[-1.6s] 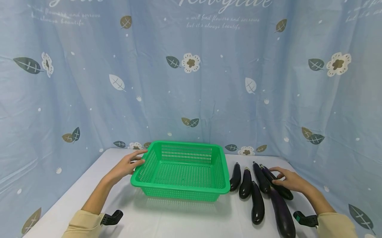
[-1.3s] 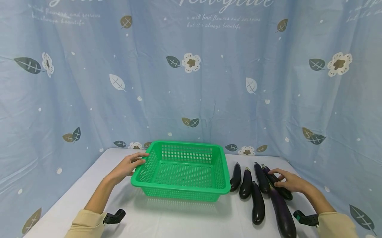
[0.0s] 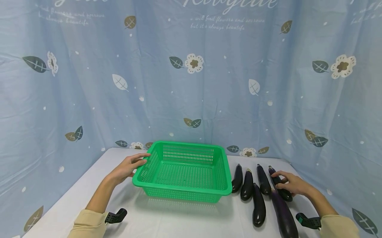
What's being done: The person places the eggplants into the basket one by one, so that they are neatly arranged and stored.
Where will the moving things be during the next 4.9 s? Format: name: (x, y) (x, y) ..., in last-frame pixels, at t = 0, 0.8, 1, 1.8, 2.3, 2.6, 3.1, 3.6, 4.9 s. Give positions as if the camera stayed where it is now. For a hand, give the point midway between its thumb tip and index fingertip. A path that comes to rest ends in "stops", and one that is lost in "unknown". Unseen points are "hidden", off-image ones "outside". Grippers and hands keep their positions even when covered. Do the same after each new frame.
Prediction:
small dark eggplant: (280, 185) (276, 179) (273, 176) (258, 164) (247, 161) (241, 160) (233, 159) (230, 159) (211, 159)
right hand: (275, 183) (272, 177) (269, 174) (253, 162) (242, 158) (236, 157) (228, 156) (225, 155) (206, 155)

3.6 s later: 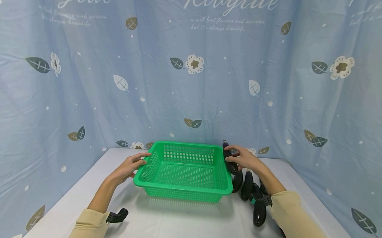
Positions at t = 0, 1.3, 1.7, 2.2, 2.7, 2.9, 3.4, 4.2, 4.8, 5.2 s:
small dark eggplant: (230, 159) (212, 159) (207, 160) (200, 161) (195, 162) (193, 163) (187, 165) (182, 169) (182, 169) (179, 169)
right hand: (225, 155) (207, 155) (202, 156) (195, 157) (189, 158) (187, 159) (181, 161) (176, 165) (175, 167) (173, 166)

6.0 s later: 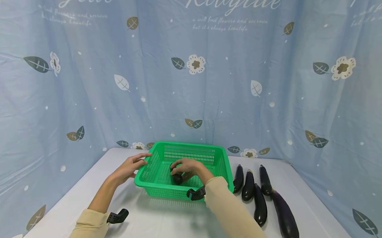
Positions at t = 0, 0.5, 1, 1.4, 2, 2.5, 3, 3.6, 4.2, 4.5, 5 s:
small dark eggplant: (175, 174) (165, 175) stops
right hand: (169, 172) (169, 175) (167, 178) (169, 177) (170, 177) (172, 178) (179, 178) (189, 175) (200, 170) (204, 167) (217, 165)

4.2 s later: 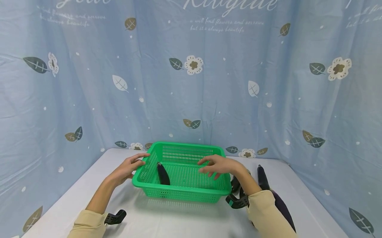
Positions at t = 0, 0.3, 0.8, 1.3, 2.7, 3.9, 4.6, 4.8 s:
right hand: (198, 169) (202, 167) (214, 165) (225, 169) (265, 185) (275, 196) (275, 200) (275, 200)

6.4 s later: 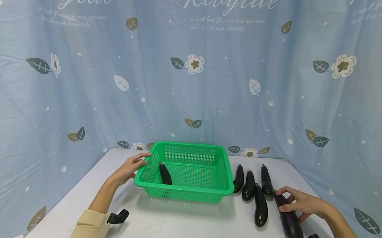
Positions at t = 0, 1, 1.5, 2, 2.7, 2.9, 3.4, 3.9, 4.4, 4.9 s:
large purple eggplant: (289, 217) (290, 211) (288, 207) (286, 203) (280, 197) (278, 195) (270, 190) (265, 190) (259, 187) (252, 185)
right hand: (279, 202) (281, 197) (279, 192) (276, 189) (271, 184) (269, 182) (262, 178) (258, 179) (251, 177) (244, 174)

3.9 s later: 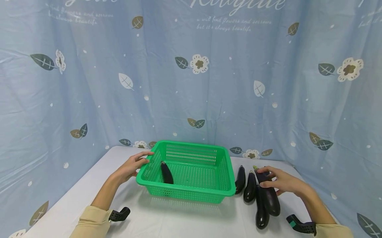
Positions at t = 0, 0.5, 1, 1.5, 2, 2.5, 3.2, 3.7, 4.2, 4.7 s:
large purple eggplant: (267, 192) (261, 189) (254, 186) (248, 183) (244, 180) (240, 176) (235, 172) (229, 170) (223, 169) (220, 169)
right hand: (260, 181) (253, 178) (246, 175) (240, 171) (236, 166) (233, 163) (227, 159) (222, 157) (217, 157) (213, 157)

